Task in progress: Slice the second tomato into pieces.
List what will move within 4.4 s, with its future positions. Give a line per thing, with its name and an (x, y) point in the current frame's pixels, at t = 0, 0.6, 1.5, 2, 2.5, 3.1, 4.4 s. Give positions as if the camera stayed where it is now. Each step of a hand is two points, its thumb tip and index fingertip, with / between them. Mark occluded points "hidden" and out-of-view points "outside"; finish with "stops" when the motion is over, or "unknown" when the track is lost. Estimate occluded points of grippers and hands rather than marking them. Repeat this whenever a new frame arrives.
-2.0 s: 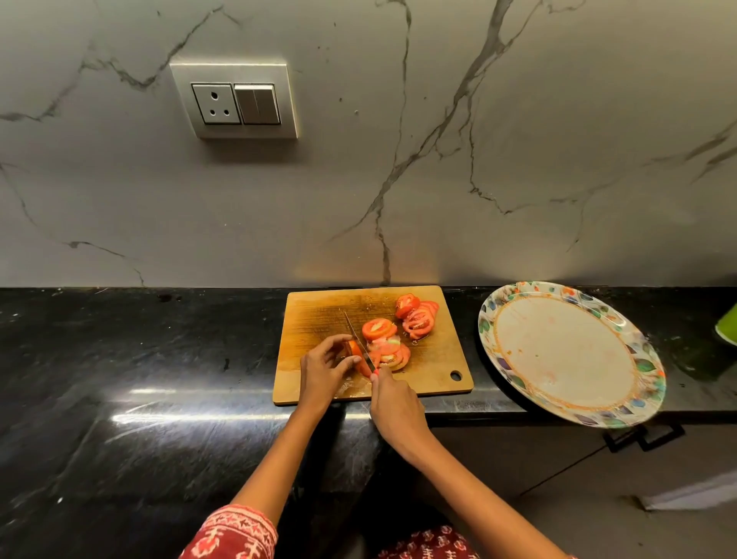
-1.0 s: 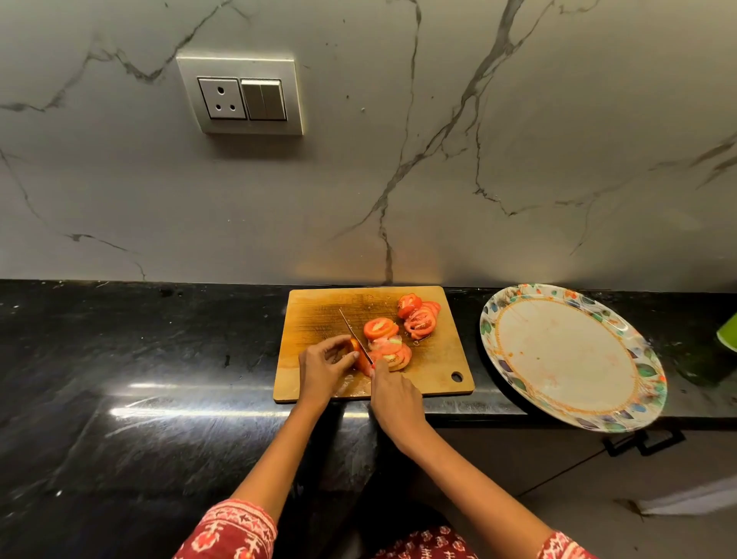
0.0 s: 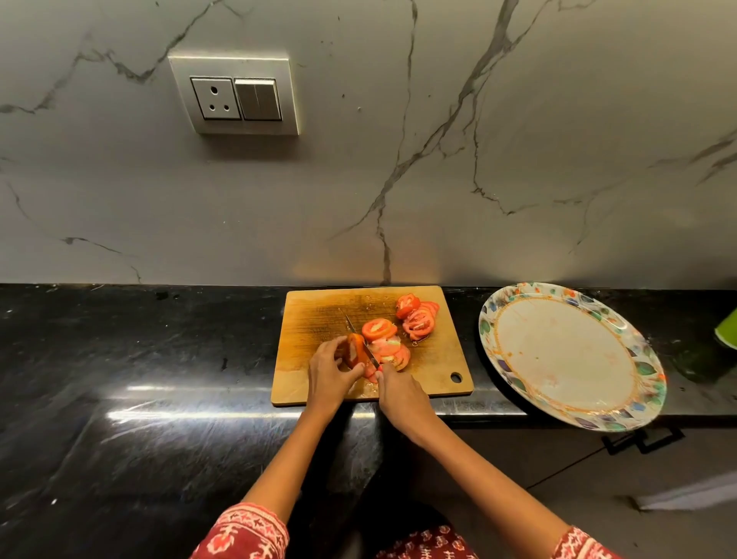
small knife with red handle: (367, 350) (361, 352) (357, 353) (354, 357) (357, 369) (359, 374) (359, 346)
tomato piece: (355, 349) (351, 348) (350, 348) (347, 348) (341, 347) stops
left hand: (365, 368)/(346, 335) (357, 365)/(349, 342) (352, 368)/(344, 341) (351, 368)/(341, 341) (350, 362)/(340, 339) (350, 364)/(340, 340) (347, 357)/(341, 336)
right hand: (377, 370)/(381, 373) (370, 373)/(374, 373) (365, 376)/(369, 376) (365, 374)/(368, 370) (369, 385)/(372, 379) (373, 397)/(376, 392) (369, 370)/(368, 379)

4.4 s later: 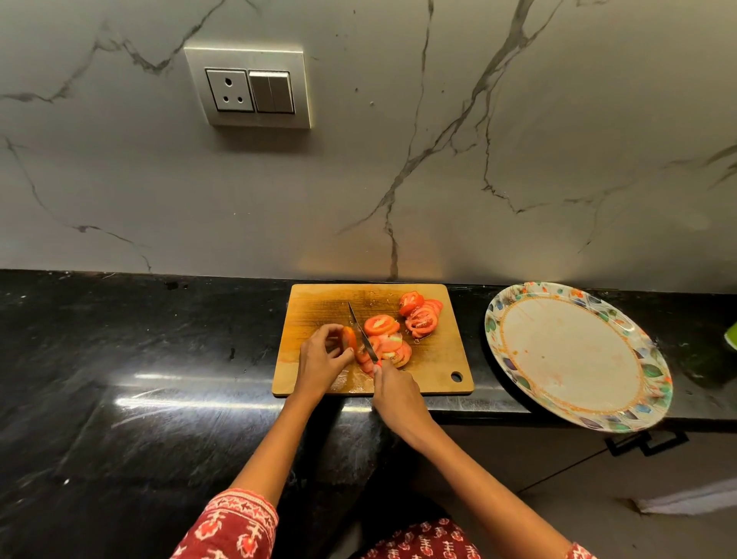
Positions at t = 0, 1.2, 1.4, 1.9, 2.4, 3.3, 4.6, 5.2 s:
small knife with red handle: (365, 340) (361, 341) (357, 333) (352, 329) stops
right hand: (374, 364)/(374, 373) (370, 363)/(372, 368) (367, 355)/(370, 360) (364, 352)/(368, 357) (365, 354)/(368, 360) (366, 354)/(369, 359) (365, 356)/(364, 365) (361, 358)/(363, 371)

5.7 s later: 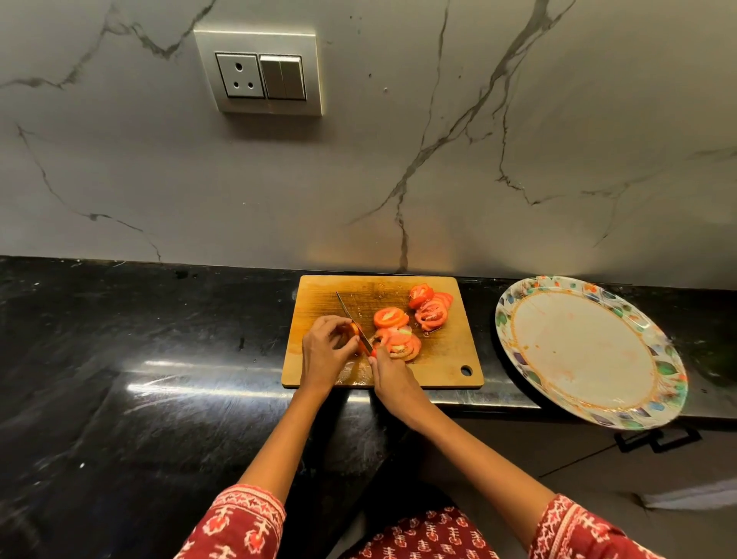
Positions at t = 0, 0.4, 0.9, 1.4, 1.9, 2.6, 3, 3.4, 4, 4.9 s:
small knife with red handle: (357, 327) (355, 327) (364, 336) (375, 346) (357, 333) (356, 336) (357, 343) (358, 333) (385, 328) (393, 320)
tomato piece: (355, 334) (354, 334) (356, 334) (361, 337) (356, 337) (355, 338) (349, 338) (338, 337) (357, 332) (359, 338)
left hand: (355, 339)/(352, 322) (357, 340)/(354, 324) (358, 339)/(355, 323) (354, 340)/(356, 323) (358, 329)/(354, 333) (357, 340)/(356, 343) (351, 336)/(351, 340) (331, 333)/(332, 335) (353, 359)/(340, 315) (352, 357)/(342, 319)
right hand: (369, 355)/(373, 353) (368, 352)/(373, 356) (379, 357)/(382, 352) (382, 357)/(385, 358) (367, 360)/(373, 352) (373, 367)/(370, 360) (366, 363)/(369, 362) (366, 360)/(367, 364) (391, 350)/(393, 357) (398, 344)/(397, 349)

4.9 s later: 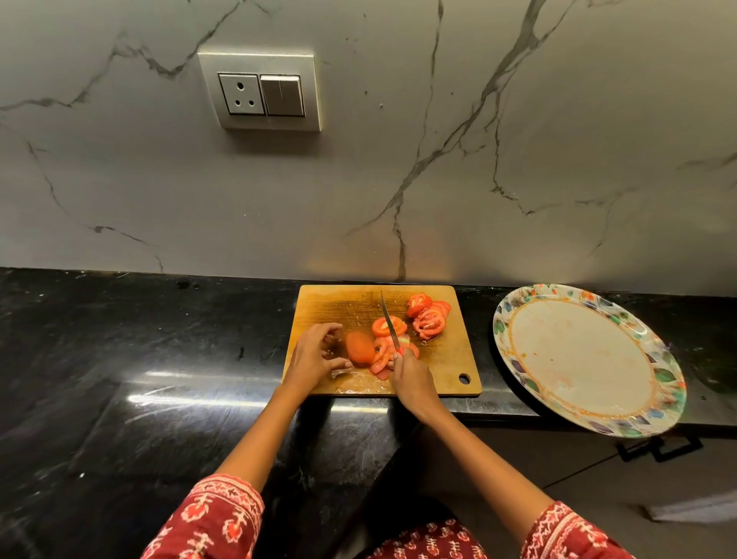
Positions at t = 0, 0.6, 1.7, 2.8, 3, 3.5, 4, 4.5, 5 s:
small knife with red handle: (391, 328) (383, 345) (388, 324) (372, 328) (363, 336) (366, 342) stops
left hand: (351, 366)/(341, 328) (364, 371)/(348, 323) (354, 366)/(343, 341) (360, 361)/(350, 324) (362, 359)/(352, 323) (361, 346)/(353, 322) (362, 346)/(352, 321) (352, 338)/(354, 326) (356, 338)/(351, 324)
right hand: (396, 353)/(395, 357) (390, 369)/(388, 382) (393, 353)/(387, 366) (380, 358)/(377, 363) (371, 363)/(377, 360) (372, 366)/(374, 369) (375, 365)/(375, 372) (372, 364)/(371, 374) (375, 366)/(376, 369)

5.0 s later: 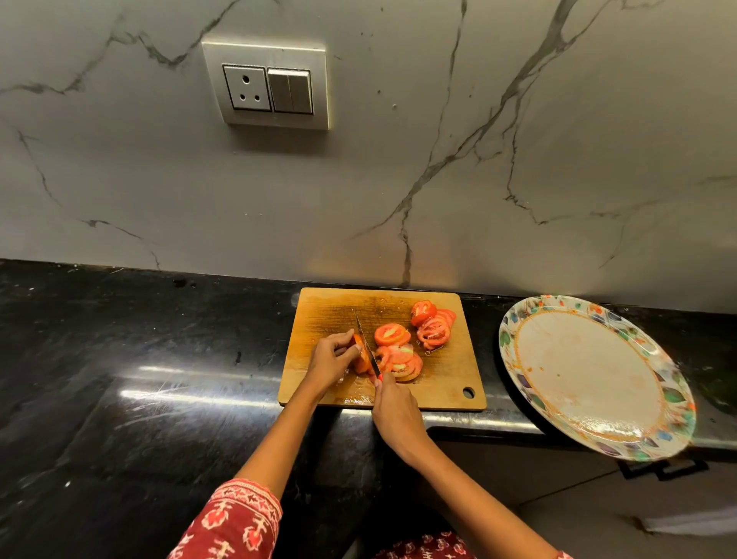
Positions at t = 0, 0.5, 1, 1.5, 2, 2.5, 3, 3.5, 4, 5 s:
small knife with red handle: (368, 352) (362, 351) (359, 352) stops
left hand: (357, 347)/(352, 331) (352, 348)/(351, 352) (352, 349)/(350, 351) (353, 348)/(351, 351) (352, 350)/(349, 356) stops

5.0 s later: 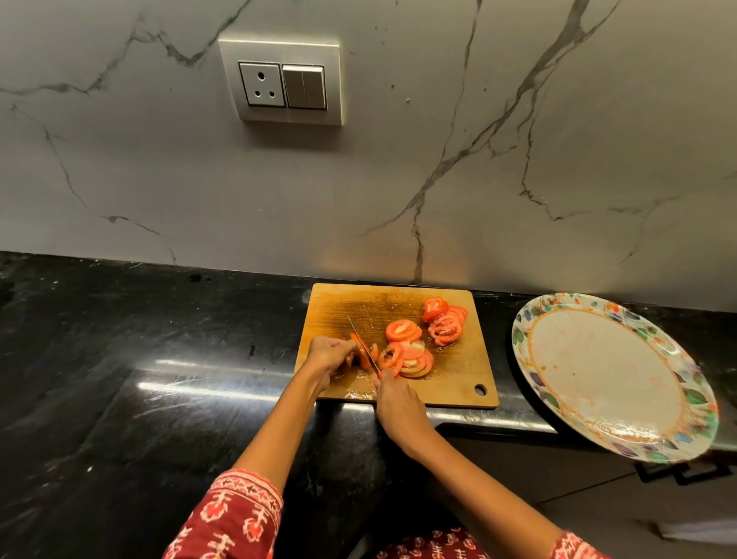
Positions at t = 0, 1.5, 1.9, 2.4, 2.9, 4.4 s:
small knife with red handle: (367, 353) (356, 351) (358, 347) (353, 349) (359, 355) hidden
tomato piece: (362, 353) (350, 342) (356, 346) (353, 348) (348, 348) (357, 334)
left hand: (361, 346)/(361, 355) (350, 343)/(347, 348) (349, 331)/(348, 339) (343, 341)/(344, 345) (338, 344)/(337, 347) (350, 337)/(355, 343)
right hand: (378, 377)/(379, 380) (369, 377)/(367, 378) (374, 370)/(371, 368) (370, 375)/(367, 369) (373, 377)/(373, 376) (396, 357)/(397, 350)

